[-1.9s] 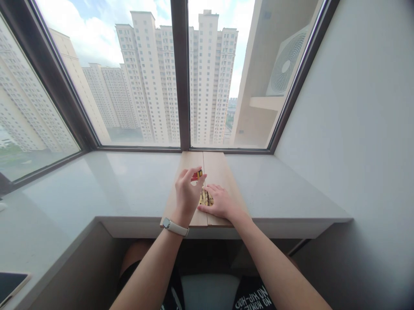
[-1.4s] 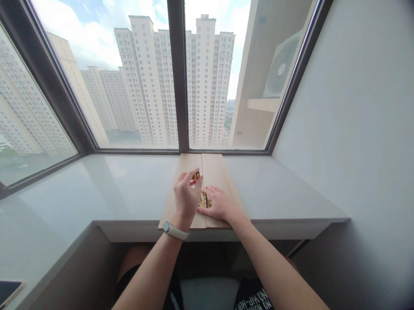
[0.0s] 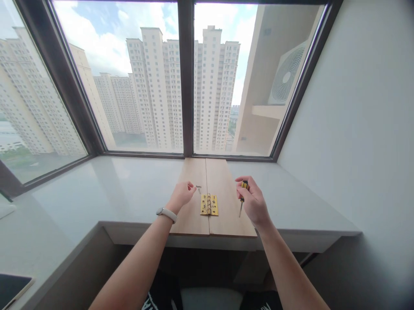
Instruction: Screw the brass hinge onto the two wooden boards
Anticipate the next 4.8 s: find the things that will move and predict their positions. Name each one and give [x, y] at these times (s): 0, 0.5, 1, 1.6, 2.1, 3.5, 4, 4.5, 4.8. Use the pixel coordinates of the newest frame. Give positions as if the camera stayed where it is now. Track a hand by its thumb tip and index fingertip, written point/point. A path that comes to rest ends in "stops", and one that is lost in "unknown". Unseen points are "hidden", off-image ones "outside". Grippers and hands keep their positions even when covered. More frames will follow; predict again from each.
yellow and black screwdriver: [243, 195] [243, 201] [240, 212] [235, 220] [235, 222] [223, 190] [220, 189] [219, 187] [215, 187]
small metal screw: [199, 190] [199, 190] [206, 199] [206, 203] hidden hidden hidden hidden hidden
left hand: [195, 187]/[193, 189] [198, 191]/[199, 191] [206, 196]/[208, 197] [207, 201]/[207, 202] [215, 203]/[218, 201] [216, 206]/[218, 204] stops
right hand: [239, 184]/[236, 182] [238, 187]/[235, 193] [219, 207]/[220, 204] [214, 215]/[219, 215] [216, 216]/[219, 214] [228, 168]/[230, 184] [224, 168]/[225, 184] [219, 168]/[218, 180] [215, 173]/[213, 175]

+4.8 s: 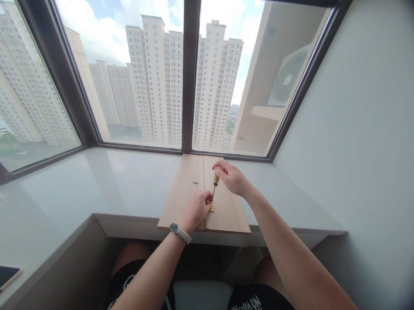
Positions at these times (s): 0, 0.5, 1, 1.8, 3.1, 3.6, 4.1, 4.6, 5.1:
left hand: [211, 202]/[214, 201] [212, 203]/[214, 202] [213, 203]/[214, 200] [212, 215]/[205, 197] stops
right hand: [216, 169]/[213, 172] [213, 172]/[220, 176] [220, 175]/[214, 176] [222, 175]/[216, 176] [216, 179]/[215, 182] [214, 177]/[218, 180] [212, 177]/[215, 178] [213, 176]/[215, 177] [214, 177]/[213, 175]

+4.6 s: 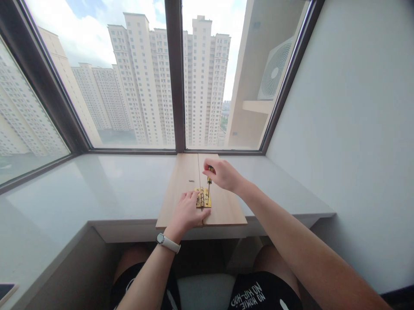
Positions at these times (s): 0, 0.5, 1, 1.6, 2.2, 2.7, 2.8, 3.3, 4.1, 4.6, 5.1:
right hand: [205, 172]/[207, 172] [206, 172]/[205, 171] [204, 170]/[200, 168] [206, 171]/[208, 168] [205, 171]/[203, 167] [206, 171]/[200, 166] [205, 171]/[199, 168] [202, 173]/[205, 170] [205, 174]/[203, 171] [205, 172]/[208, 172] [209, 169]/[202, 169]

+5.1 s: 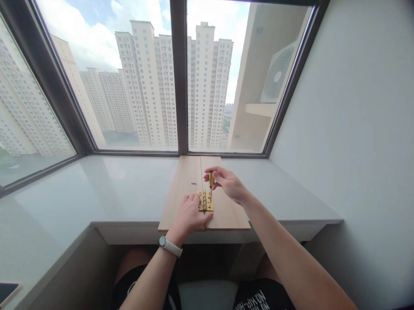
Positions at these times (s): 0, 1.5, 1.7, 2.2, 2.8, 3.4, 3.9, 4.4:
right hand: [213, 172]/[206, 172] [213, 172]/[208, 170] [213, 171]/[207, 172] [210, 175]/[214, 173] [211, 174]/[213, 174] [215, 171]/[211, 172] [214, 173]/[212, 171] [213, 174]/[215, 175]

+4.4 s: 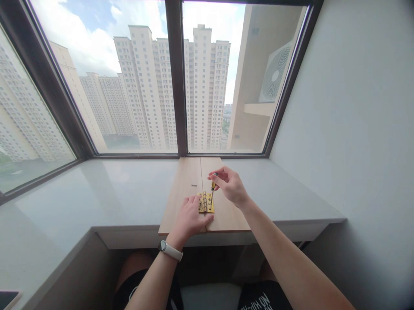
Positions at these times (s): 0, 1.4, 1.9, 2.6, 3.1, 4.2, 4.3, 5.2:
right hand: [212, 176]/[214, 176] [212, 173]/[210, 173] [211, 177]/[213, 174] [211, 175]/[215, 177] [213, 172]/[206, 173] [211, 176]/[210, 176] [212, 175]/[207, 175] [206, 179]/[216, 179]

